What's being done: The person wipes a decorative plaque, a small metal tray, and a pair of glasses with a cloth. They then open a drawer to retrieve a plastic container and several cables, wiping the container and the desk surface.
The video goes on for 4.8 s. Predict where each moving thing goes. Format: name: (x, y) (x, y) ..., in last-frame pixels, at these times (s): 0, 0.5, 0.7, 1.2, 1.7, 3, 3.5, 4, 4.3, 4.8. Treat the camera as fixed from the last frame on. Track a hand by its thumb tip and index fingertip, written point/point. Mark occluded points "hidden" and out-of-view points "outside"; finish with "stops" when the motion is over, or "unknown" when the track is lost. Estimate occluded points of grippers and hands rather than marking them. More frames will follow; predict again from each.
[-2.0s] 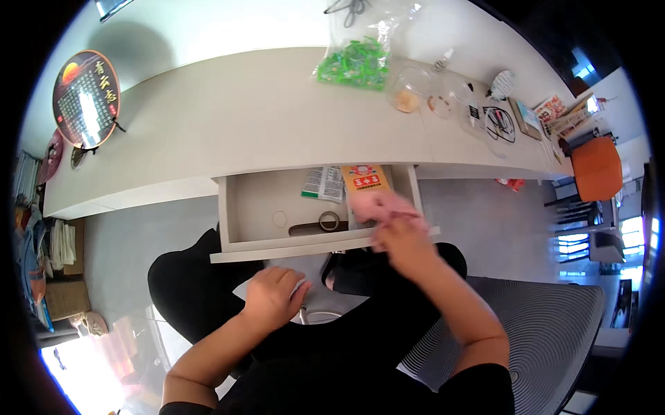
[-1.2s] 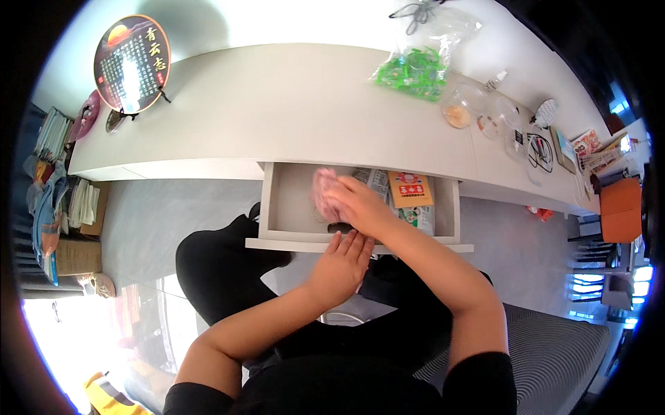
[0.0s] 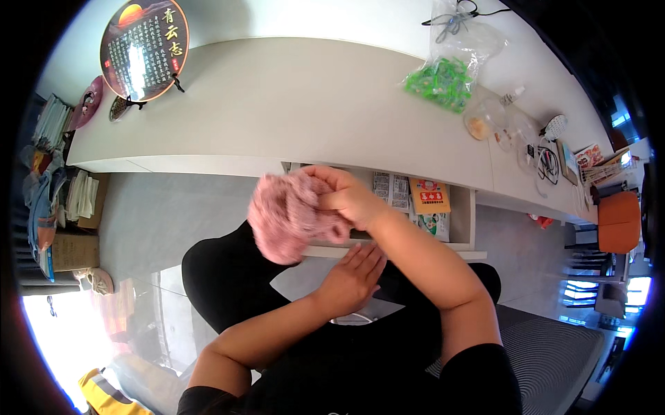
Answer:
pink cloth: (287, 216) (278, 223) (304, 200) (380, 147) (336, 64) (485, 160) (543, 183) (439, 148) (447, 155) (447, 155)
round clear jar with yellowish contents: (483, 119) (483, 119) (483, 119) (483, 119) (483, 119) (485, 114) (529, 197) (370, 203) (347, 192) (325, 176)
left hand: (375, 287)/(383, 260) (362, 282)/(376, 258) (364, 283)/(378, 256) (381, 263)/(386, 236) (346, 166)/(342, 145) (489, 136)/(471, 95) (509, 212)/(532, 171) (382, 228)/(352, 180) (365, 215)/(325, 176) (336, 189)/(305, 155)
right hand: (314, 213)/(291, 188) (291, 224)/(283, 193) (343, 200)/(344, 165) (408, 150)/(407, 123) (329, 64)/(340, 51) (501, 171)/(515, 154) (548, 211)/(554, 192) (461, 169)/(473, 146) (359, 200)/(359, 184) (339, 178)/(332, 168)

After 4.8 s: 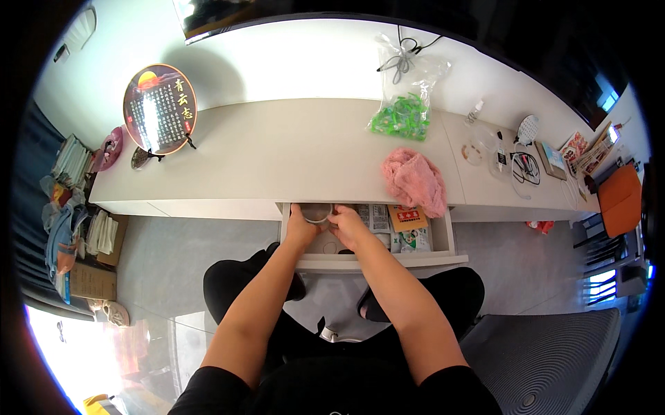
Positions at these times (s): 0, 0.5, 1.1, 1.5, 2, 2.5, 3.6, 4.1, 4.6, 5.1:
pink cloth: (415, 181) (415, 181) (489, 182) (505, 166) (435, 172) (400, 206) (365, 242) (362, 249) (356, 245) (365, 239)
round clear jar with small reddish items: (478, 147) (478, 147) (480, 147) (479, 160) (417, 156) (341, 171) (345, 222) (348, 224) (344, 215) (345, 210)
left hand: (326, 224)/(299, 198) (350, 234)/(328, 215) (476, 163)/(462, 135) (478, 179)/(474, 144) (424, 175)/(415, 151) (327, 169)/(352, 169) (353, 241)/(333, 210) (341, 247)/(335, 205) (337, 237)/(325, 228) (351, 248)/(348, 249)
right hand: (327, 213)/(321, 206) (389, 204)/(391, 193) (493, 188)/(502, 179) (498, 177)/(509, 165) (454, 184)/(459, 165) (404, 200)/(407, 183) (371, 238)/(369, 228) (370, 246)/(370, 237) (364, 251)/(363, 241) (382, 241)/(374, 216)

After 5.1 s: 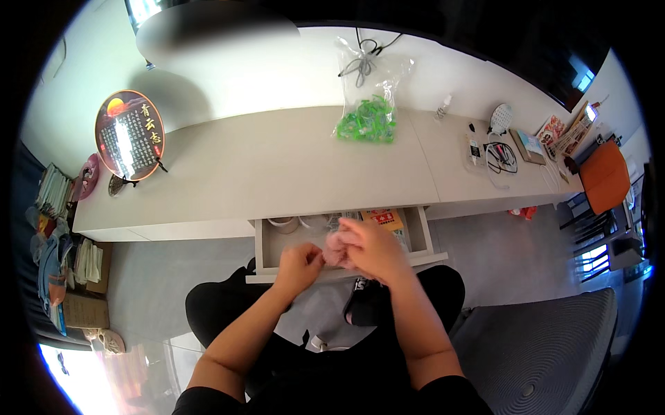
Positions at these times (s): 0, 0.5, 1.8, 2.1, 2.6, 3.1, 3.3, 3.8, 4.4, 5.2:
pink cloth: (338, 249) (356, 301) (417, 164) (430, 165) (430, 165) (430, 165) (430, 165) (430, 165) (433, 169) (523, 196)
white cabinet drawer: (343, 247) (344, 244) (350, 229) (340, 228) (340, 228) (340, 228) (340, 228) (344, 234) (344, 248) (344, 248)
rectangular clear plastic box with black label: (474, 153) (474, 153) (474, 153) (475, 151) (473, 155) (410, 179) (369, 205) (343, 216) (277, 211) (465, 240)
left hand: (326, 258)/(323, 259) (335, 279)/(329, 280) (368, 236)/(363, 217) (433, 187)/(431, 171) (427, 170)/(426, 165) (399, 179)/(407, 174) (353, 203)/(361, 202) (320, 246)/(318, 240) (266, 217)/(278, 201) (445, 224)/(464, 233)
right hand: (355, 249)/(344, 224) (357, 294)/(352, 276) (423, 164)/(436, 152) (460, 161)/(484, 161) (465, 165)/(494, 158) (415, 226)/(450, 201) (381, 223)/(383, 208) (355, 228)/(350, 221) (407, 166)/(417, 151) (507, 207)/(516, 202)

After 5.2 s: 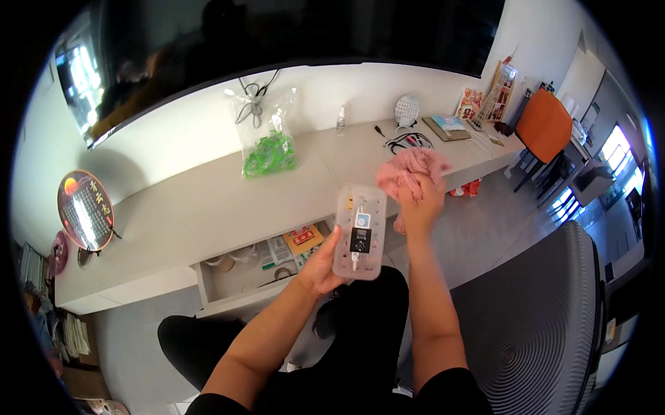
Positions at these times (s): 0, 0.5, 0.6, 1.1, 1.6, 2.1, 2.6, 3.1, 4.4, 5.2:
pink cloth: (412, 172) (376, 202) (378, 201) (318, 233) (276, 260) (265, 275) (266, 275) (312, 174) (317, 168) (187, 221)
white cabinet drawer: (265, 271) (265, 271) (265, 271) (265, 271) (265, 271) (265, 271) (265, 271) (265, 271) (272, 250) (273, 259)
rectangular clear plastic box with black label: (359, 232) (349, 228) (338, 213) (257, 248) (232, 274) (231, 273) (232, 274) (235, 266) hidden hidden
left hand: (335, 224)/(365, 227) (343, 217)/(363, 216) (337, 216)/(359, 215) (246, 248)/(264, 247) (234, 278)/(241, 278) (241, 273)/(247, 271) (229, 269)/(242, 274) (289, 193)/(277, 187) (317, 264)/(315, 255) (255, 292)/(248, 287)
right hand: (399, 188)/(407, 180) (380, 223)/(386, 210) (375, 220)/(380, 208) (318, 220)/(320, 217) (276, 220)/(268, 226) (262, 244)/(258, 250) (267, 242)/(259, 247) (329, 169)/(327, 169) (301, 176)/(312, 160) (201, 226)/(195, 212)

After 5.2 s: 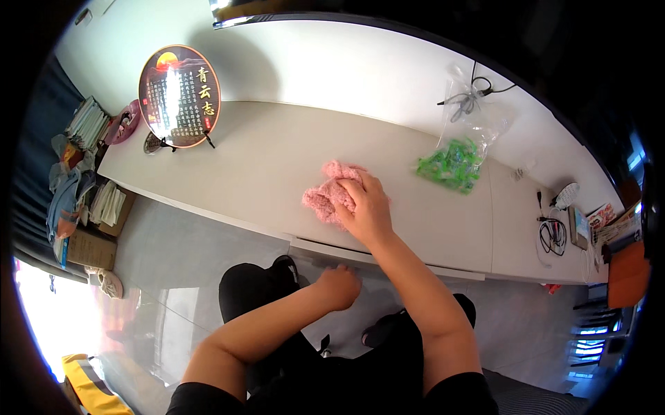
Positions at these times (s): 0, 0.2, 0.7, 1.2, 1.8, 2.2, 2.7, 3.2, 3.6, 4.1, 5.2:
pink cloth: (332, 193) (341, 189) (337, 205) (391, 224) (233, 226) (190, 203) (217, 209) (205, 206) (196, 205) (267, 228) (277, 234)
white cabinet drawer: (384, 264) (384, 266) (393, 250) stops
left hand: (352, 295)/(347, 283) (359, 279)/(355, 265) (364, 278)/(364, 258) (334, 262)/(326, 256) (223, 225)/(222, 216) (183, 208)/(181, 209) (229, 204)/(208, 204) (208, 203)/(201, 203) (192, 202)/(193, 202) (255, 225)/(265, 212) (268, 228)/(266, 217)
right hand: (342, 201)/(344, 181) (344, 195)/(347, 176) (322, 229)/(318, 218) (374, 245)/(374, 230) (260, 240)/(248, 203) (282, 220)/(281, 187) (260, 219)/(262, 189) (239, 219)/(241, 191) unknown

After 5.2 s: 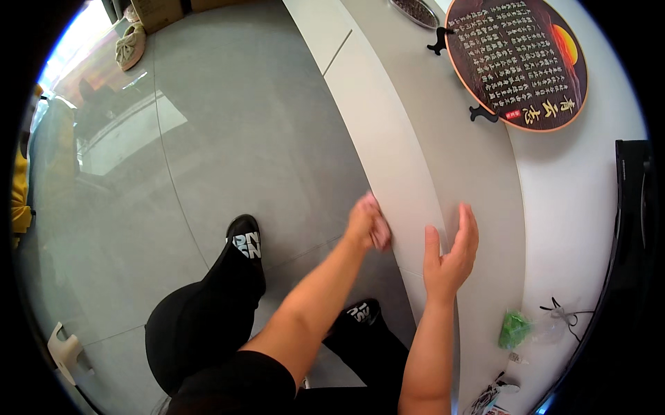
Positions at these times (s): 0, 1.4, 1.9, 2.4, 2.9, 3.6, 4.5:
pink cloth: (375, 222) (402, 242) (422, 289) (394, 261) (377, 228) (379, 228) (371, 210)
left hand: (374, 208)/(382, 196) (419, 262)/(425, 237) (426, 308)/(441, 283) (403, 279)/(409, 250) (393, 252)/(393, 220) (388, 248)/(391, 218) (384, 229)/(385, 198)
right hand: (430, 228)/(463, 209) (429, 399)/(448, 382) (425, 372)/(439, 359) (446, 335)/(469, 327) (443, 310)/(472, 302) stops

